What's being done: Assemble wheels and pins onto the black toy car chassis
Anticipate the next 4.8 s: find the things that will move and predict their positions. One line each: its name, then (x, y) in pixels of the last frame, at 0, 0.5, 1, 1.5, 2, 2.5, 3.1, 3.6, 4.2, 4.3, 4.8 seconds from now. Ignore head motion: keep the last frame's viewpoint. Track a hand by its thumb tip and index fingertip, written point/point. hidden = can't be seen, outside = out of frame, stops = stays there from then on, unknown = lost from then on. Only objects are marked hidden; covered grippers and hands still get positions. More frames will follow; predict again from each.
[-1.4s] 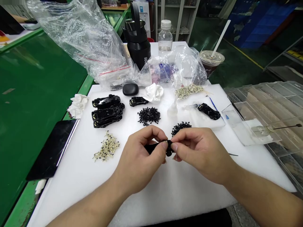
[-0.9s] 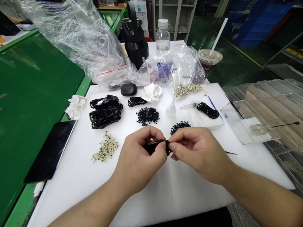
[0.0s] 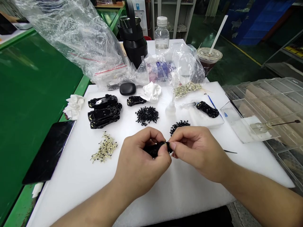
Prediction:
left hand: (162, 146)/(163, 147) (162, 145)/(163, 146) (162, 147)/(163, 147) (162, 148)/(163, 148) (163, 147)/(165, 148) (163, 149)/(165, 150) (161, 150)/(165, 135) (161, 151)/(167, 134) (163, 151)/(167, 134) (162, 150)/(167, 134) (162, 146)/(164, 134)

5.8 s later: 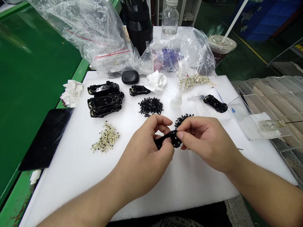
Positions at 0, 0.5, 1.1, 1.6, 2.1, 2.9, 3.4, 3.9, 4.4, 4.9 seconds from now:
left hand: (169, 138)/(171, 126) (170, 135)/(173, 127) (170, 135)/(174, 126) (170, 138)/(175, 128) (170, 137)/(176, 129) (171, 137)/(173, 137) (171, 137)/(172, 137) (172, 134)/(173, 138) (171, 134)/(171, 138) (175, 153)/(169, 135)
right hand: (177, 134)/(176, 139) (176, 132)/(177, 136) (178, 128)/(181, 140) (178, 128)/(185, 141) (178, 129)/(184, 142) (175, 137)/(174, 141) (176, 137)/(173, 141) (175, 133)/(175, 144) (176, 133)/(176, 144) (183, 127)/(178, 133)

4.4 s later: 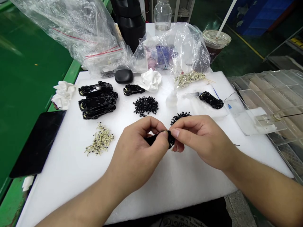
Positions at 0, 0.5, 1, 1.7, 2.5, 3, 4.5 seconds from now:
black toy car chassis: (160, 139) (159, 143) (155, 173) (157, 172) (159, 171) stops
left hand: (165, 133)/(165, 138) (170, 153)/(163, 135) (160, 179)/(166, 165) (156, 176)/(162, 160) (156, 174)/(161, 168) (157, 175)/(161, 170) (159, 175)/(162, 170)
right hand: (170, 132)/(170, 144) (178, 126)/(173, 132) (188, 162)/(177, 162) (174, 165)/(173, 171) (172, 164)/(173, 170) (173, 164)/(173, 169) (169, 163)/(169, 169)

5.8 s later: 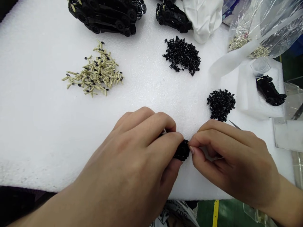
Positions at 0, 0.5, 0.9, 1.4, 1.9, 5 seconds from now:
left hand: (175, 152)/(179, 152) (179, 151)/(181, 149) (179, 154)/(180, 152) (179, 153)/(180, 153) (179, 153)/(181, 149) (179, 158)/(197, 159)
right hand: (198, 145)/(194, 151) (208, 150)/(199, 148) (208, 151)/(194, 151) (205, 151)/(193, 151) (208, 153)/(195, 151) (289, 159)/(267, 147)

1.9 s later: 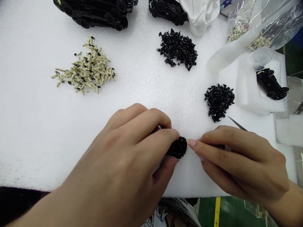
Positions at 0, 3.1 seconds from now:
left hand: (175, 150)/(177, 147) (174, 155)/(193, 157)
right hand: (206, 150)/(192, 148) (289, 155)/(266, 143)

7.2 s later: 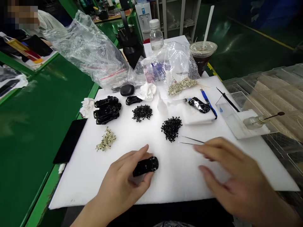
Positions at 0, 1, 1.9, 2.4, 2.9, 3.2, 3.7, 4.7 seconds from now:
black toy car chassis: (145, 166) (179, 218) (180, 216) (186, 222) (188, 225) (179, 217) (177, 214) (137, 167)
left hand: (147, 168)/(151, 147) (180, 218)/(180, 165) (179, 215)/(175, 155) unknown
right hand: (202, 171)/(186, 157) (200, 201)/(198, 200) (201, 195)/(198, 202) (206, 210)/(207, 221) (207, 210)/(207, 224) (201, 202)/(202, 209) (200, 196)/(196, 203) (195, 172)/(189, 177)

